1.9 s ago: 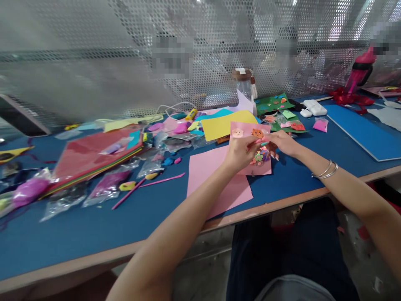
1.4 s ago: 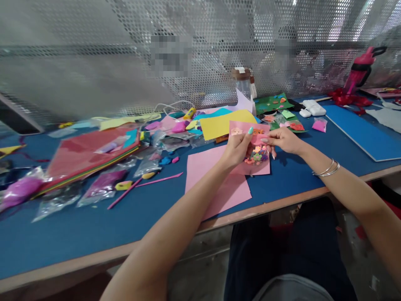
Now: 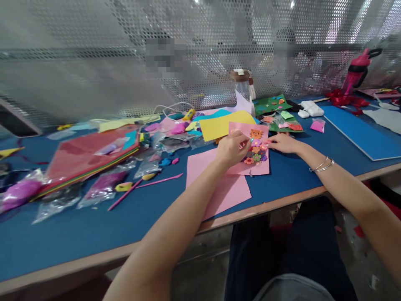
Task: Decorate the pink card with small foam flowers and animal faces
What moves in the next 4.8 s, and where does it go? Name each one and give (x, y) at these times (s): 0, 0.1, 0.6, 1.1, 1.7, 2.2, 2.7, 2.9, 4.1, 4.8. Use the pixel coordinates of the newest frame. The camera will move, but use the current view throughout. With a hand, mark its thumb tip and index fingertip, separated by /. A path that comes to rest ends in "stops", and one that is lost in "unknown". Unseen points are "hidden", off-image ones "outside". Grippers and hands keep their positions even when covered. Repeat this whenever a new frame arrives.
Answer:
pink clay lump: (248, 144) (248, 144) (247, 147) (260, 142) (253, 136) (267, 130) (265, 140) (263, 142) (261, 133) (257, 144)
left hand: (249, 141)/(249, 144) (249, 142)/(249, 146) (250, 144)/(249, 148) (259, 148)/(259, 146) (253, 142)/(245, 152) (261, 148)/(259, 141) (266, 153)/(262, 137) (264, 152)/(259, 139) (256, 143)/(256, 137) (258, 147)/(252, 151)

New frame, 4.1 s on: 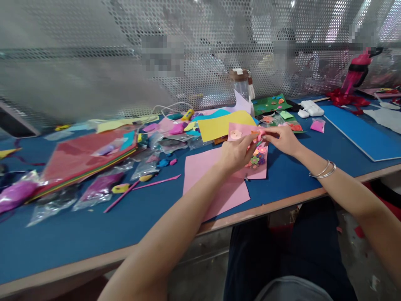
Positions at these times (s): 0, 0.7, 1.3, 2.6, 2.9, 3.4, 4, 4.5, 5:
pink clay lump: (261, 133) (256, 144) (257, 149) hidden hidden hidden hidden hidden hidden
bag of light green clay: (286, 115) (286, 115) (286, 115) (285, 107) (282, 121) (286, 121) (267, 147) (276, 127) (276, 127)
left hand: (255, 143)/(255, 137) (257, 147)/(252, 151) (262, 151)/(248, 152) (248, 141)/(255, 137) (248, 141)/(250, 136) (252, 144)/(252, 143) (252, 136)/(252, 146) (251, 141)/(252, 144) (250, 143)/(250, 147)
right hand: (262, 137)/(256, 135) (257, 151)/(251, 149) (258, 147)/(258, 149) (289, 112)/(290, 112) (286, 114)/(286, 117) (293, 118)/(293, 118) (268, 138)/(266, 140) (285, 110)/(290, 112) unknown

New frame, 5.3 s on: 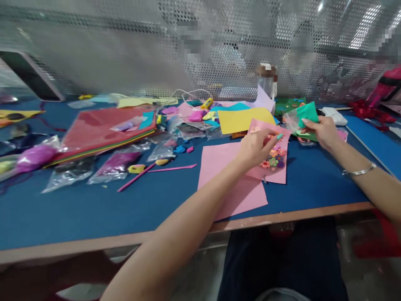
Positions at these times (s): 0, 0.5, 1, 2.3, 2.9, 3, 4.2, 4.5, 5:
bag of teal green clay: (305, 116) (295, 139) (289, 137) (297, 144) (294, 135) (295, 134) (295, 137) (297, 141) (299, 137)
left hand: (276, 138)/(276, 136) (278, 145)/(275, 151) (288, 152)/(281, 155) (283, 149)/(282, 148) (280, 144)/(280, 135) (279, 144)/(279, 135) (280, 144)/(278, 143) (281, 147)/(281, 145) (278, 138)/(277, 137)
right hand: (302, 120)/(300, 125) (289, 142)/(288, 145) (288, 151)/(292, 154) (290, 151)/(289, 157) (291, 141)/(288, 135) (291, 142)/(288, 138) (290, 142)/(284, 139) (288, 150)/(285, 148) (290, 142)/(290, 142)

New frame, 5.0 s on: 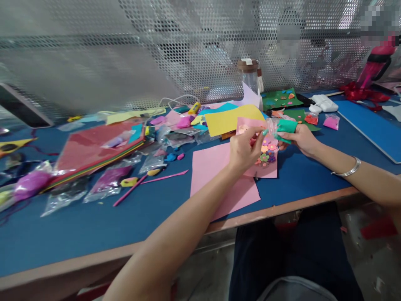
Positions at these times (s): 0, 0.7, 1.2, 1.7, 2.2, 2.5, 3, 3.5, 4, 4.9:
bag of teal green clay: (284, 129) (293, 125) stops
small green clay piece: (265, 133) (271, 136) (274, 144) (275, 143) (275, 141) (276, 141) (276, 139) (277, 141) (277, 141) (282, 140)
left hand: (264, 133)/(264, 132) (270, 138)/(272, 133) (274, 143)/(274, 143) (270, 145)/(276, 141) (268, 144)/(274, 139) (269, 144)/(274, 138) (269, 142)/(273, 137) (268, 145)/(274, 138) (268, 143)/(272, 140) (305, 220)/(308, 216)
right hand: (277, 135)/(278, 135) (279, 130)/(274, 144) (273, 144)/(273, 153) (275, 141)/(277, 148) (274, 141)/(276, 151) (274, 143)/(278, 150) (277, 140)/(278, 147) (276, 142)/(278, 149) (276, 142)/(278, 149) (282, 141)/(287, 144)

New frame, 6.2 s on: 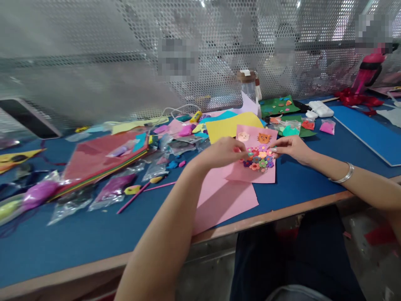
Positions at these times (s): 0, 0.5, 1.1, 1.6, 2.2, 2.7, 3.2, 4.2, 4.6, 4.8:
pink clay lump: hidden hidden (272, 154) (266, 153) (274, 142) (273, 134) (277, 136) (274, 148) (276, 157) (273, 155)
left hand: (247, 154)/(245, 161) (241, 135)/(246, 135) (279, 159)/(271, 145) (272, 156)/(268, 143) (267, 148)/(269, 145) (257, 149)/(269, 138) (258, 147)/(271, 134) (268, 146)/(267, 148) (275, 148)/(271, 160) (272, 146)/(269, 158)
right hand: (271, 152)/(269, 148) (272, 143)/(277, 153) (271, 150)/(276, 158) (268, 158)/(266, 158) (273, 143)/(268, 150) (276, 138)/(274, 145) (276, 139)/(274, 146) (274, 155)/(278, 147) (272, 150)/(273, 158) (271, 151)/(272, 159)

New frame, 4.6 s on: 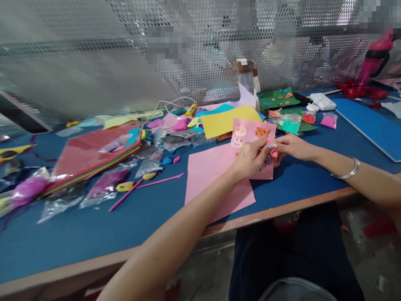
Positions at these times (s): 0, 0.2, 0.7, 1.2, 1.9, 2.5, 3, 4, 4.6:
pink clay lump: (274, 153) (271, 151) (274, 149) (272, 145) (272, 143) (271, 146) (272, 146) (271, 145) (273, 150)
left hand: (273, 143)/(269, 156) (270, 141)/(266, 154) (250, 125)/(253, 135) (270, 142)/(272, 136) (270, 143)/(267, 131) (271, 141)/(272, 140) (258, 131)/(257, 130) (265, 136)/(266, 137) (271, 145)/(274, 143)
right hand: (270, 145)/(271, 154) (269, 147)/(270, 154) (270, 144)/(273, 150) (271, 153)/(266, 151) (275, 151)/(267, 146) (269, 151)/(266, 152) (273, 141)/(272, 144) (267, 150)/(265, 154) (268, 159)/(262, 156)

